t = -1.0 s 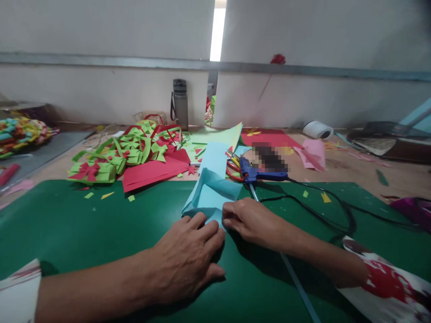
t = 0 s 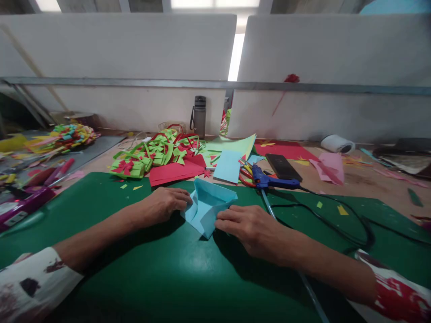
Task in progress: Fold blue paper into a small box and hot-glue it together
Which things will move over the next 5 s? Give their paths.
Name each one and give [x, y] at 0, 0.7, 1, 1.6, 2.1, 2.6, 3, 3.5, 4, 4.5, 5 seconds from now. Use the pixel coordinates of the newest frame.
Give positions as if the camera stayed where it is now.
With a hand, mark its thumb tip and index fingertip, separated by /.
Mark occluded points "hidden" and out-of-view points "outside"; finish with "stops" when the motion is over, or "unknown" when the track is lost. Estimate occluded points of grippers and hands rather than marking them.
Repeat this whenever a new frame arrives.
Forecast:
folded blue paper box: [209, 207] [204, 204] [204, 203] [204, 203] [203, 200] [205, 205] stops
left hand: [180, 202]/[187, 216] [204, 242]/[201, 244] [203, 234]/[201, 240] [201, 232]/[200, 240] [203, 228]/[198, 241] [206, 237]/[201, 244] [202, 236]/[201, 241] [206, 251]/[203, 242] [210, 271]/[203, 234] [211, 285]/[206, 237] [211, 276]/[205, 235]
right hand: [231, 226]/[215, 230] [216, 236]/[219, 237] [216, 229]/[217, 236] [213, 231]/[216, 237] [214, 228]/[216, 238] [215, 230]/[218, 241] [215, 229]/[218, 237] [212, 225]/[218, 236] [213, 226]/[218, 235] [213, 226]/[219, 236] [210, 226]/[216, 236]

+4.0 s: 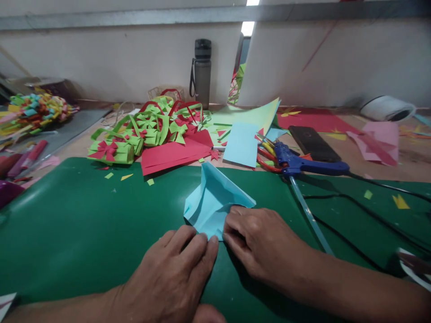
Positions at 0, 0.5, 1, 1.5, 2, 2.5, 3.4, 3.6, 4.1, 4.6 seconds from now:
left hand: outside/[216, 247] outside/[219, 249] [233, 318]/[218, 246] [235, 318]/[217, 248] outside/[216, 249] outside/[214, 256] [227, 314]/[212, 254] outside/[213, 250] [204, 262]/[214, 246] [203, 267]/[214, 247]
right hand: [228, 231]/[235, 244] [228, 231]/[238, 246] [224, 232]/[232, 246] [224, 230]/[232, 246] [224, 232]/[230, 244] [230, 229]/[235, 242] [251, 251]/[224, 236] [251, 249]/[223, 236] [253, 244]/[224, 232] [242, 236]/[230, 236]

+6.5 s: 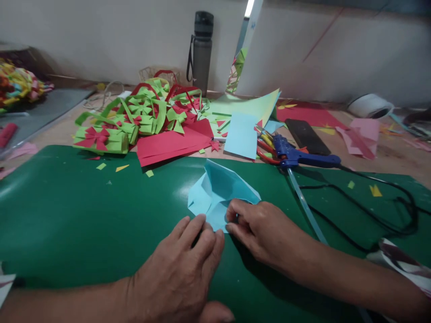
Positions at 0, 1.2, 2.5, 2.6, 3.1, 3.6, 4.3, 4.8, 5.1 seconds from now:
left hand: [234, 315]/[222, 237] [221, 226]/[224, 231] [222, 226]/[220, 235] [222, 226]/[220, 235] [210, 223]/[219, 226] [217, 260]/[231, 245] [219, 257]/[226, 246] [213, 258]/[221, 246] [213, 267]/[223, 243]
right hand: [232, 224]/[233, 227] [255, 244]/[236, 237] [260, 254]/[233, 239] [258, 255]/[232, 238] [259, 256]/[231, 239] [264, 258]/[232, 240] [264, 260]/[235, 240] [270, 257]/[235, 238] [258, 251]/[238, 242]

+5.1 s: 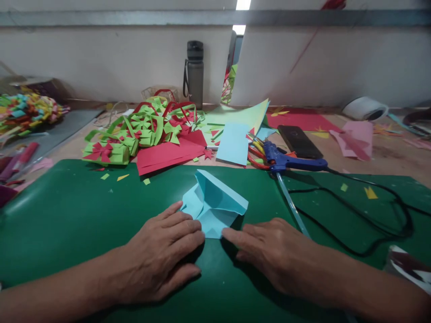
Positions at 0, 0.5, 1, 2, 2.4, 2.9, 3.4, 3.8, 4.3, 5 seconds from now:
folded blue paper box: [214, 204] [213, 203] [212, 203] [216, 204] [218, 211] [213, 207] [224, 205] [250, 205] [240, 204] [241, 193]
left hand: [198, 267]/[208, 244] [201, 270]/[211, 244] [201, 267]/[209, 246] [175, 210]/[185, 196] [190, 220]/[197, 211] [196, 220]/[200, 217] [204, 199]/[245, 207] [261, 204]/[260, 213] [257, 187]/[251, 186] [246, 155]/[251, 166]
right hand: [244, 253]/[224, 244] [229, 256]/[210, 234] [237, 258]/[216, 235] [242, 249]/[247, 255] [236, 237]/[223, 235] [231, 206]/[205, 202] [243, 185]/[223, 184] [263, 169]/[257, 152] [241, 206]/[245, 146] [257, 163]/[238, 131]

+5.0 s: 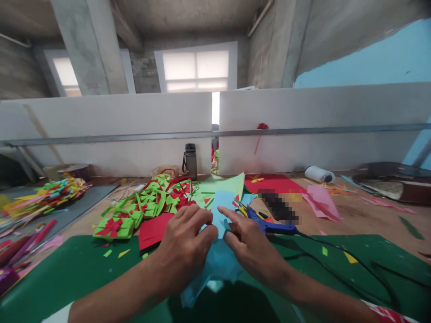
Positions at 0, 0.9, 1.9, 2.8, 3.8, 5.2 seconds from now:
folded blue paper box: [215, 258] [222, 256] [221, 250] [224, 254] [215, 262] [217, 266]
left hand: [211, 229]/[217, 236] [209, 238]/[217, 239] [223, 273]/[220, 239] [227, 287]/[225, 220] [205, 264]/[218, 254] [208, 267]/[218, 265]
right hand: [227, 232]/[213, 209] [231, 234]/[228, 229] [235, 239]/[229, 243] [233, 230]/[231, 238] [227, 249]/[223, 254] [231, 259]/[220, 259]

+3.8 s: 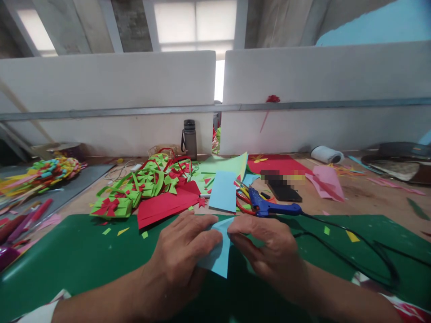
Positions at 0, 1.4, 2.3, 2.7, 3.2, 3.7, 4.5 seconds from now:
folded blue paper box: [218, 248] [220, 252] [227, 257] [225, 260] [223, 261] [224, 254] [219, 257]
left hand: [206, 249]/[222, 240] [210, 251]/[221, 251] [217, 254]/[230, 224] [221, 254]/[235, 226] [220, 252]/[238, 228] [220, 259]/[229, 219] [218, 241]/[235, 217]
right hand: [232, 234]/[228, 240] [236, 245]/[224, 246] [237, 236]/[230, 243] [232, 248]/[223, 242] [232, 248]/[221, 249] [231, 242]/[222, 247] [228, 242]/[220, 248]

